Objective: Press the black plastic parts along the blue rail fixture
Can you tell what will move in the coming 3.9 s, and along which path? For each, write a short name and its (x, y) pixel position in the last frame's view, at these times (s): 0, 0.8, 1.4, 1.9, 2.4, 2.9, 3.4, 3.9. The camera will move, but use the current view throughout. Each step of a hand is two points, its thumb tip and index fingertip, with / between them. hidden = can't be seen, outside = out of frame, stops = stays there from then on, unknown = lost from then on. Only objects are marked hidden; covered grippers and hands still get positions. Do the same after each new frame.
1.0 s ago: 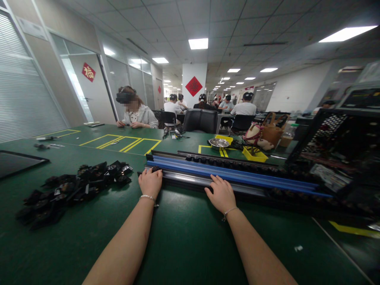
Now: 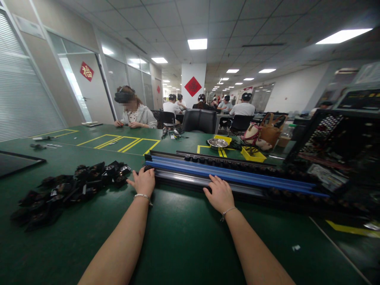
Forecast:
small black plastic part: (148, 169) (144, 168) (140, 167) (132, 168) (107, 162) (97, 172) hidden hidden
left hand: (151, 170)/(153, 170) (148, 168)/(148, 169) (145, 168)/(146, 169) (137, 167)/(137, 166) (114, 164)/(113, 163) (108, 175)/(107, 173) (154, 171)/(153, 161) (198, 181)/(197, 174)
right hand: (205, 188)/(207, 189) (205, 188)/(206, 188) (205, 188)/(207, 188) (205, 188)/(207, 189) (205, 188)/(207, 189) (208, 187)/(208, 183) (259, 192)/(263, 183) (259, 192)/(261, 186)

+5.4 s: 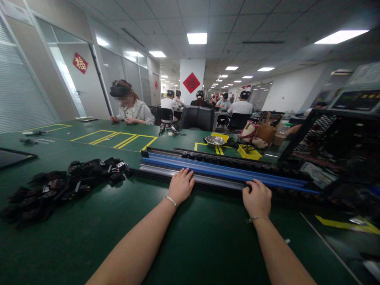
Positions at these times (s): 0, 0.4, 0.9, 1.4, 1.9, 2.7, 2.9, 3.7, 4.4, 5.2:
small black plastic part: (250, 188) (249, 188) (248, 188) (247, 188) (245, 188) (243, 188) (243, 188) (239, 188) (237, 188) (234, 188)
right hand: (248, 188)/(246, 184) (248, 187)/(245, 184) (246, 187)/(243, 183) (244, 187)/(241, 184) (243, 187)/(239, 185) (241, 187)/(236, 184) (240, 187)/(237, 184) (237, 186)/(232, 183) (233, 187)/(229, 183) (231, 188)/(227, 183)

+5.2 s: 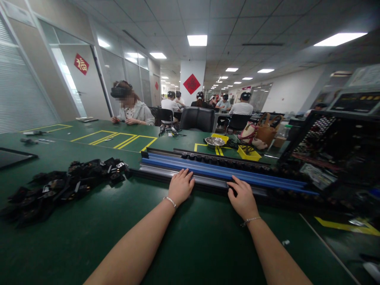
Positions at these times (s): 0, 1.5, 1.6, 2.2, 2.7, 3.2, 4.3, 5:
small black plastic part: (234, 189) (230, 186) (229, 186) (224, 186) (222, 184) (220, 184) (218, 181) (217, 182)
left hand: (194, 179)/(193, 173) (214, 192)/(212, 178) (218, 193)/(215, 178) (223, 196)/(224, 185) (222, 201)/(227, 190) (222, 199)/(227, 187) (223, 194)/(223, 181) (222, 193)/(221, 182)
right hand: (230, 188)/(227, 184) (230, 190)/(227, 177) (229, 190)/(227, 177) (225, 193)/(223, 176) (226, 193)/(222, 176) (227, 193)/(220, 178) (229, 192)/(223, 180) (227, 194)/(224, 190)

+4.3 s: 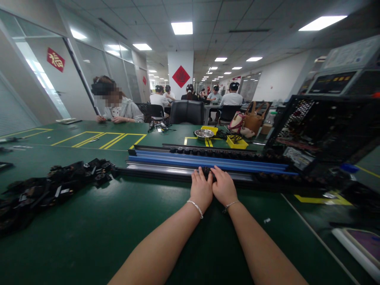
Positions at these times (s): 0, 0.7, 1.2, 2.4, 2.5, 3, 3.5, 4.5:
small black plastic part: (206, 172) (204, 173) (200, 172) (194, 172) (194, 172) (193, 172) (190, 171) (187, 170)
left hand: (211, 183)/(210, 171) (209, 182)/(209, 172) (205, 183)/(204, 172) (201, 184)/(198, 171) (201, 185)/(198, 171) (200, 184)/(197, 171) (198, 184)/(194, 171) (195, 186)/(191, 171)
right hand: (217, 181)/(211, 170) (215, 183)/(212, 180) (217, 185)/(212, 180) unknown

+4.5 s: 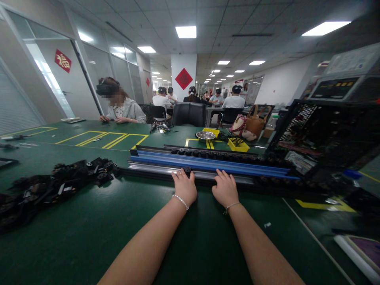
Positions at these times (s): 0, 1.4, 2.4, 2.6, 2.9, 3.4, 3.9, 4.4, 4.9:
small black plastic part: (188, 172) hidden (179, 168) (178, 168) (177, 168) (175, 168) (173, 167) stops

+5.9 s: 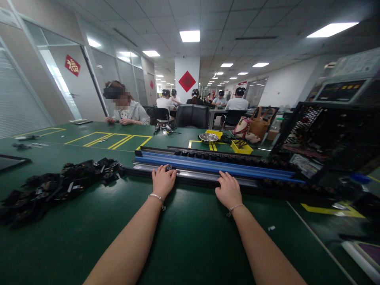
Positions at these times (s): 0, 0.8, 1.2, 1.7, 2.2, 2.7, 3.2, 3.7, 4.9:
small black plastic part: (169, 169) (166, 168) (164, 168) (162, 168) (162, 167) (160, 168) (157, 167) (155, 167) (149, 166)
left hand: (176, 171)/(176, 172) (172, 171)/(173, 172) (171, 170)/(172, 171) (168, 170)/(170, 171) (167, 170)/(169, 171) (166, 169)/(168, 170) (164, 169)/(166, 170) (161, 168)/(162, 169) (155, 168)/(157, 168)

